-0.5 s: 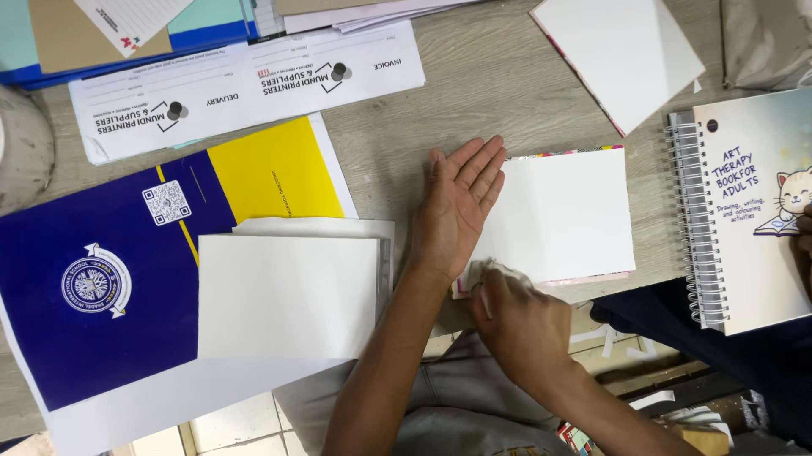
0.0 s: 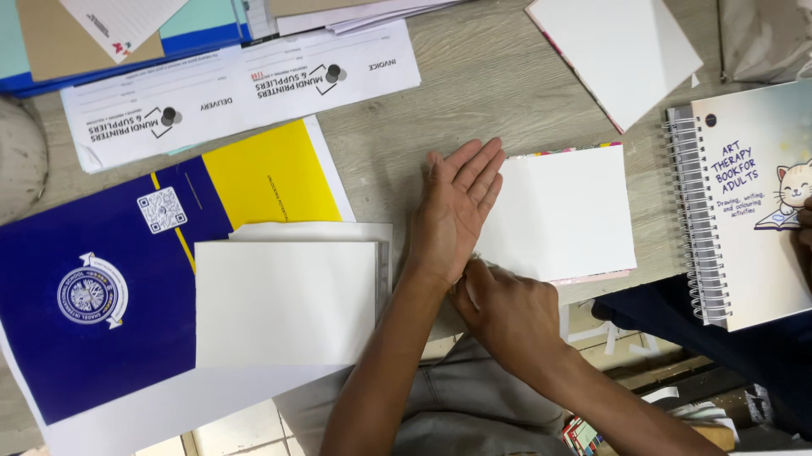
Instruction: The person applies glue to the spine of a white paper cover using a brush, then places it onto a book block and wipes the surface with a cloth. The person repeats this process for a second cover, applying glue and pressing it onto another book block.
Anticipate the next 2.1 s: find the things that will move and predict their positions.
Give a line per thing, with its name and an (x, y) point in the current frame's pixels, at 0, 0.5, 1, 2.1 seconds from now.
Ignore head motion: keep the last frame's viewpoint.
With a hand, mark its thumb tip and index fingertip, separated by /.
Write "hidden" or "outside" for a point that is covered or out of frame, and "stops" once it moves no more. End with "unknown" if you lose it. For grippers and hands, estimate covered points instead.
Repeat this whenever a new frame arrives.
small whitish wiping cloth: (477, 265) (467, 271) (463, 281) (608, 204)
left hand: (431, 161)/(480, 146) (431, 161)/(481, 146) (434, 161)/(484, 148) (524, 215)/(570, 199)
right hand: (477, 286)/(491, 296) (477, 293)/(490, 299) (478, 298)/(490, 296) (614, 207)/(618, 220)

